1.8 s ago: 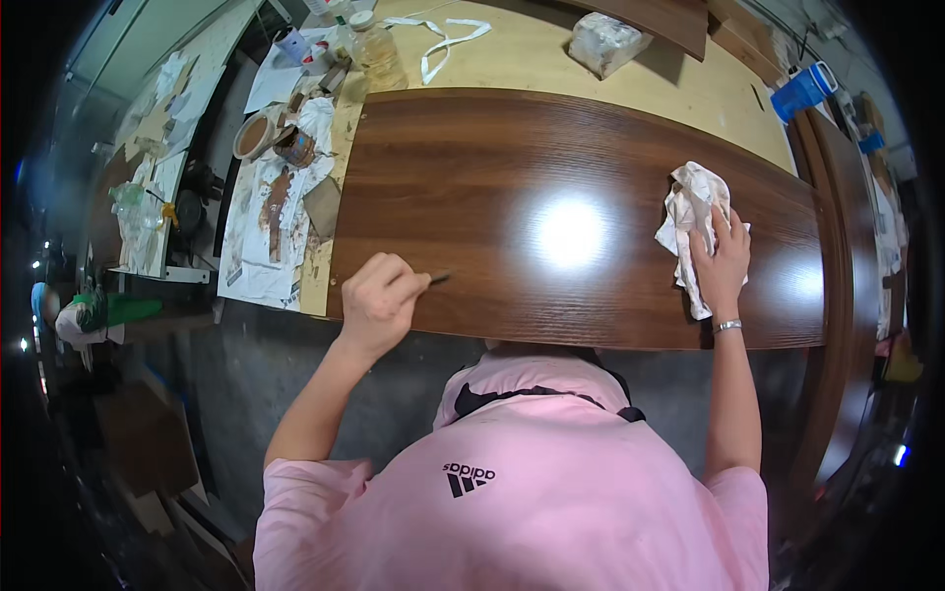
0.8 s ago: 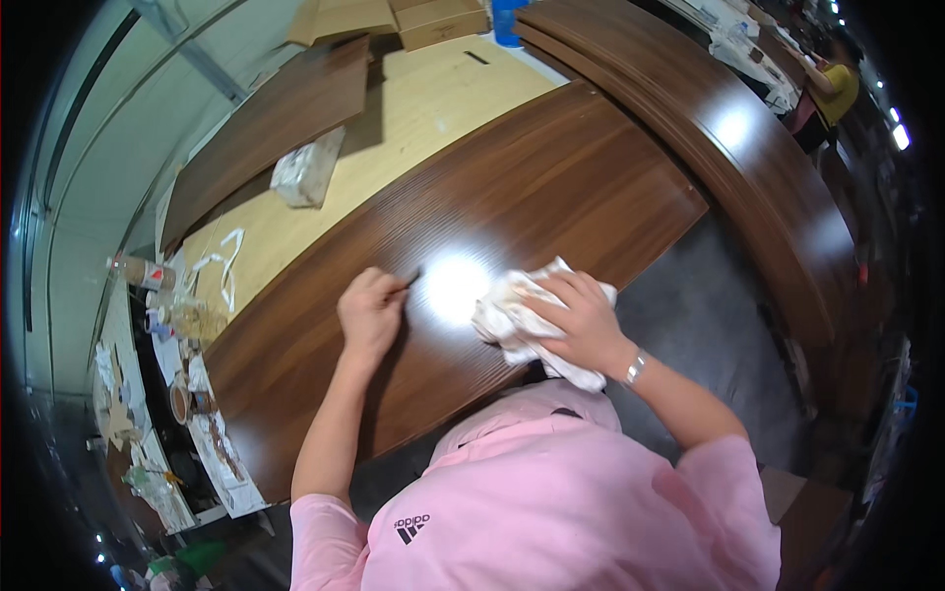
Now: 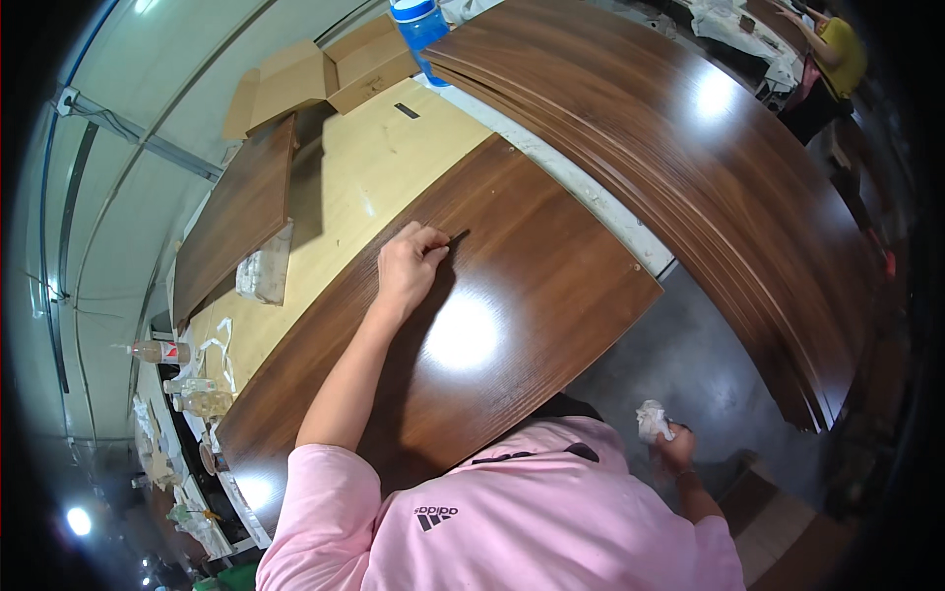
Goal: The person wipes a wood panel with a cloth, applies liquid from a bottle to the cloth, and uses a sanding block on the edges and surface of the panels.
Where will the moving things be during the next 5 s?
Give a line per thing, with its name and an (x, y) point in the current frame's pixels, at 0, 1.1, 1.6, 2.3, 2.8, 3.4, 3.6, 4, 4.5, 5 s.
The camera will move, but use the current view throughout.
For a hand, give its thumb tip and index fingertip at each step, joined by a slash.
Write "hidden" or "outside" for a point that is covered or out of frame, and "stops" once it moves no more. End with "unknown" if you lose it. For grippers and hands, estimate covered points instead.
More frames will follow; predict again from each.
stained white cloth: (653, 421) (642, 409) (640, 401) (636, 399) (629, 400) stops
thin metal scraper blade: (456, 238) (515, 213) (538, 186) (565, 227) (545, 222) (624, 309) (631, 312) (481, 183) (590, 285) (517, 254)
left hand: (438, 248)/(438, 241) (498, 220)/(501, 209) (526, 193)/(526, 185) (546, 234)/(552, 225) (534, 229)/(535, 219) (603, 309)/(610, 300) (607, 305)/(614, 296) (483, 189)/(483, 188) (565, 298)/(581, 285) (505, 236)/(519, 227)
right hand: (658, 436)/(663, 427) (648, 417)/(652, 412) (646, 406)/(650, 402) (642, 405)/(646, 401) (634, 402)/(638, 399) (630, 399)/(635, 395) stops

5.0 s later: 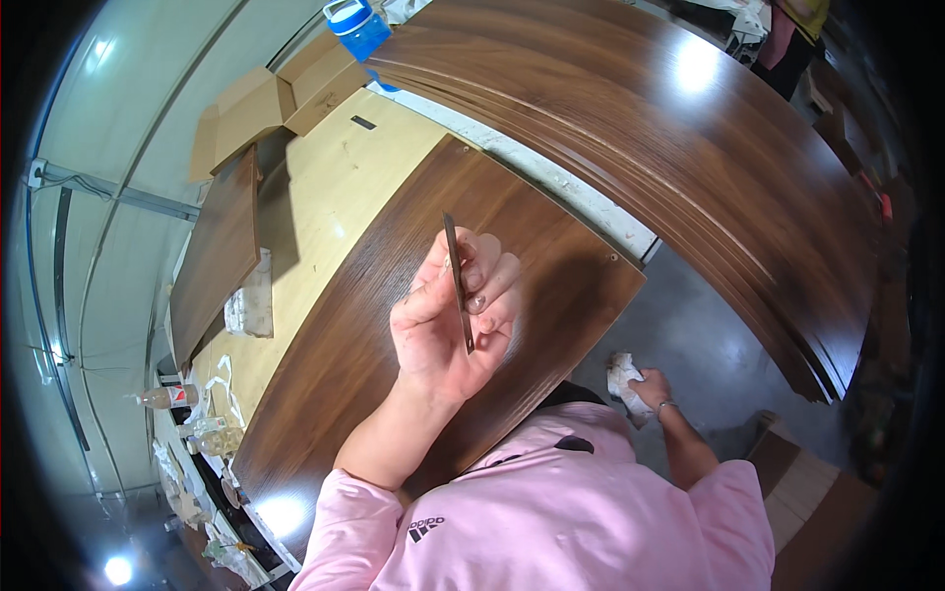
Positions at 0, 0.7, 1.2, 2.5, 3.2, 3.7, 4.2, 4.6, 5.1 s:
stained white cloth: (626, 384) (624, 384) (626, 380) (624, 379) (635, 379) (630, 378) (441, 414) (435, 229) (482, 133)
thin metal scraper blade: (459, 282) (506, 245) (427, 161) (454, 151) (523, 224) (582, 294) (292, 349) (290, 339) (301, 334)
left hand: (442, 266)/(460, 251) (487, 258)/(492, 257) (420, 174)/(420, 172) (444, 164)/(447, 163) (577, 354)/(581, 347) (561, 301)/(566, 294) (281, 345)/(281, 341) (281, 339)/(281, 335) (291, 332)/(292, 329)
right hand: (629, 383)/(636, 380) (627, 382)/(634, 381) (629, 383)/(635, 380) (625, 377)/(631, 375) (639, 379)/(644, 378) (630, 375)/(636, 370) (471, 446)/(442, 411) (437, 248)/(427, 211) (486, 146)/(491, 128)

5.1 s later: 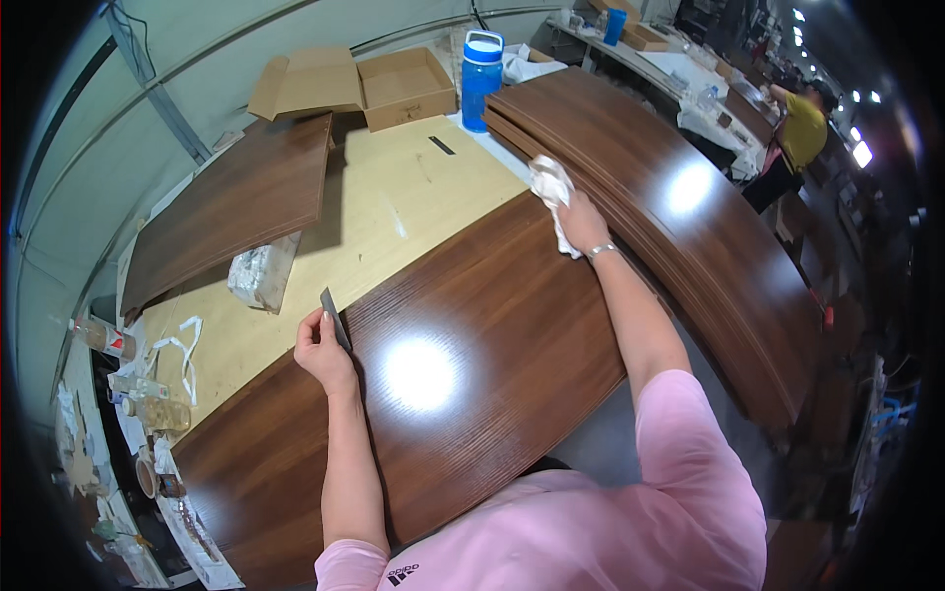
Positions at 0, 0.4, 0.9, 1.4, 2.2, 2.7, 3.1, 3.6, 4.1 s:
stained white cloth: (555, 195) (625, 271) (661, 300) (540, 200) (619, 261) (622, 263) (524, 268) (421, 340) (432, 327)
thin metal scraper blade: (334, 318) (337, 315) (340, 316) (342, 320) (341, 322) (336, 314) (303, 351) (231, 551) (252, 549)
glossy dark wood panel: (413, 384) (413, 384) (413, 384) (413, 384) (423, 379) (429, 378) (391, 363) stops
left hand: (323, 311)/(323, 309) (328, 310)/(329, 307) (331, 313)/(331, 310) (334, 318)/(335, 315) (333, 318)/(333, 317) (330, 321)/(329, 317) (290, 375)/(285, 370) (227, 554)/(226, 553) (220, 551)/(214, 551)
right hand: (558, 206)/(560, 193) (630, 280)/(640, 270) (652, 322)/(665, 315) (520, 217)/(540, 186) (599, 253)/(595, 263) (605, 245)/(607, 262) (537, 293)/(534, 262) (438, 367)/(412, 324) (451, 350)/(427, 312)

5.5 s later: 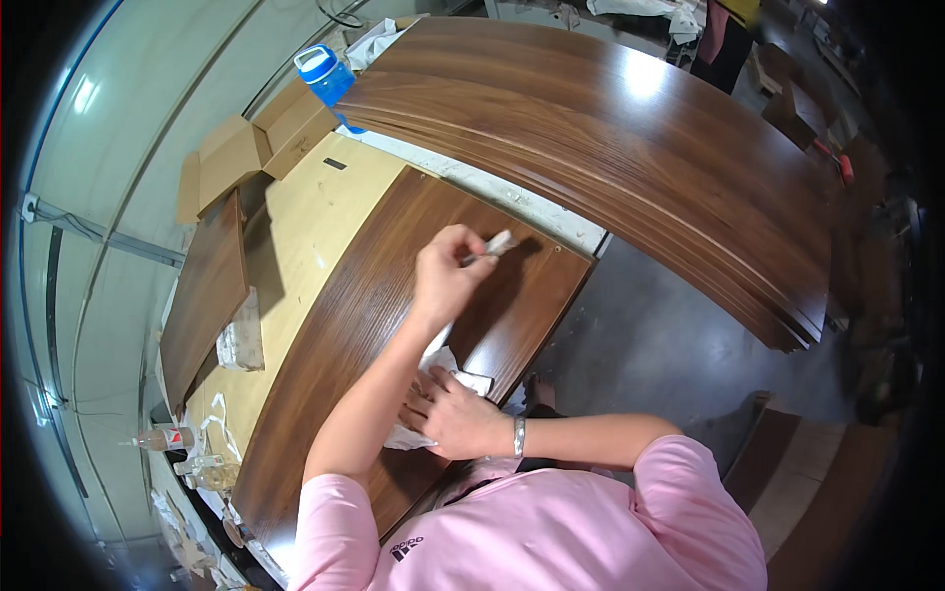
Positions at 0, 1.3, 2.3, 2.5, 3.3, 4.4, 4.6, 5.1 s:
stained white cloth: (437, 387) (427, 411) (448, 184) (536, 231) (388, 230) (528, 271) (417, 433) (384, 465)
small brown and white sanding block: (493, 247) (548, 244) (341, 336) (340, 333) (339, 337) (338, 324) (335, 324) (262, 521)
left hand: (487, 261)/(476, 253) (538, 273)/(540, 259) (342, 341)/(335, 335) (342, 338)/(335, 335) (340, 343)/(333, 339) (336, 327)/(331, 323) (334, 328)/(327, 323) (270, 528)/(264, 526)
right hand: (428, 440)/(404, 407) (420, 446)/(402, 417) (435, 179)/(451, 182) (525, 222)/(541, 225) (388, 254)/(373, 224) (526, 309)/(519, 267) (441, 461)/(410, 430) (412, 488)/(372, 464)

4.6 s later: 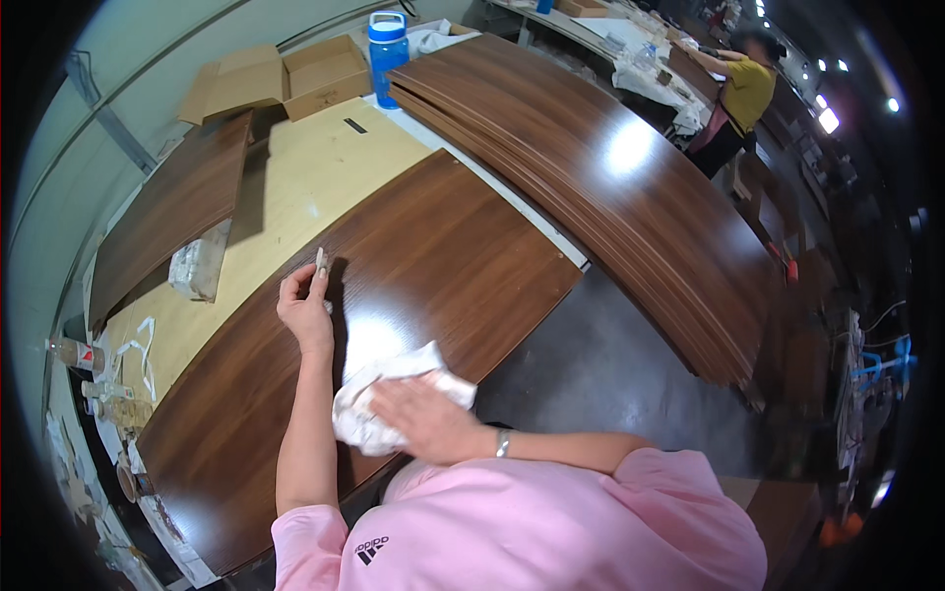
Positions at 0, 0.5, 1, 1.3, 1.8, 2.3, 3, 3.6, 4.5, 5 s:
stained white cloth: (387, 399) (375, 397) (272, 481) (232, 508) (361, 392) (289, 410) (318, 312) (165, 430) (222, 375) (311, 241)
small brown and white sanding block: (320, 270) (176, 474) (176, 502) (177, 513) (193, 548) (183, 547) stops
left hand: (318, 274)/(312, 268) (182, 486)/(175, 483) (195, 534)/(186, 534) (180, 514)/(170, 511) (191, 548)/(186, 545) (196, 479)/(187, 470) (190, 485)/(194, 483) (206, 496)/(209, 498) (212, 493)/(212, 500) (208, 498)/(196, 483)
right hand: (404, 433)/(382, 392) (360, 463)/(325, 427) (265, 542)/(224, 520) (243, 559)/(208, 547) (357, 463)/(319, 451) (288, 481)/(249, 453) (289, 381)/(270, 360) (166, 473)/(151, 447) (215, 428)/(201, 398) (287, 281)/(289, 252)

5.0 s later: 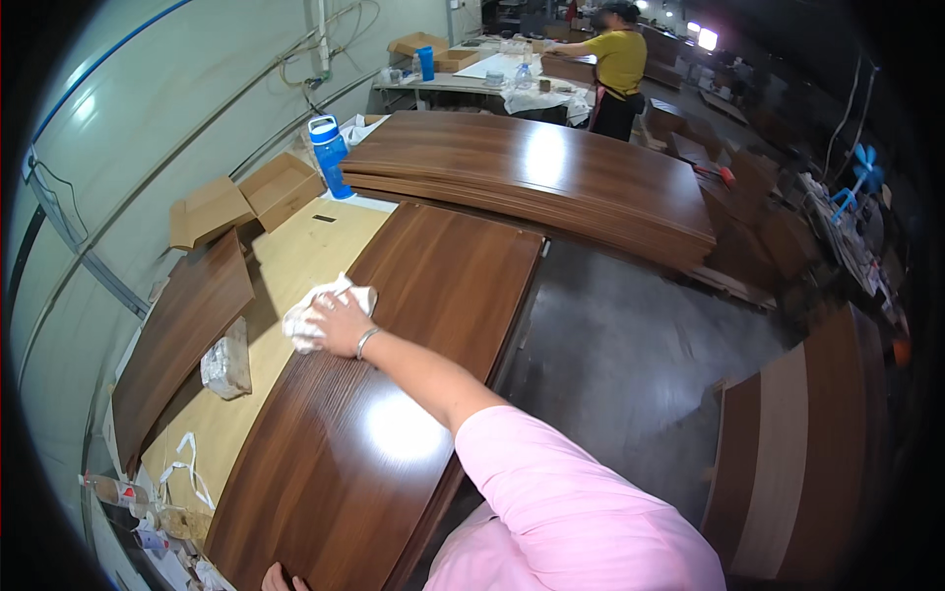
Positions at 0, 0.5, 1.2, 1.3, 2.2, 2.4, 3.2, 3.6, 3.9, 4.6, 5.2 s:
stained white cloth: (323, 315) (413, 211) (510, 288) (525, 269) (352, 452) (314, 436) (294, 422) stops
small brown and white sanding block: outside outside outside outside outside outside outside outside outside (335, 486) (508, 317)
glossy dark wood panel: (376, 384) (376, 384) (376, 384) (376, 384) (376, 384) (376, 384) (383, 418) (366, 420) (371, 414) (383, 397) (383, 397)
left hand: (296, 576)/(279, 564) (289, 550)/(270, 541) (295, 509)/(280, 502) (295, 508)/(280, 501) (400, 456)/(371, 419) (347, 433)/(319, 399) (302, 452)/(262, 433) outside outside (318, 505)/(334, 489) (338, 382)/(343, 375)
right hand: (317, 342)/(311, 320) (407, 218)/(405, 210) (526, 310)/(511, 290) (534, 287)/(523, 268) (461, 392)/(442, 349) (458, 394)/(440, 351) (511, 299)/(532, 306) (529, 268)/(536, 277) (531, 262)/(537, 270) (341, 472)/(325, 466) (522, 306)/(507, 294)

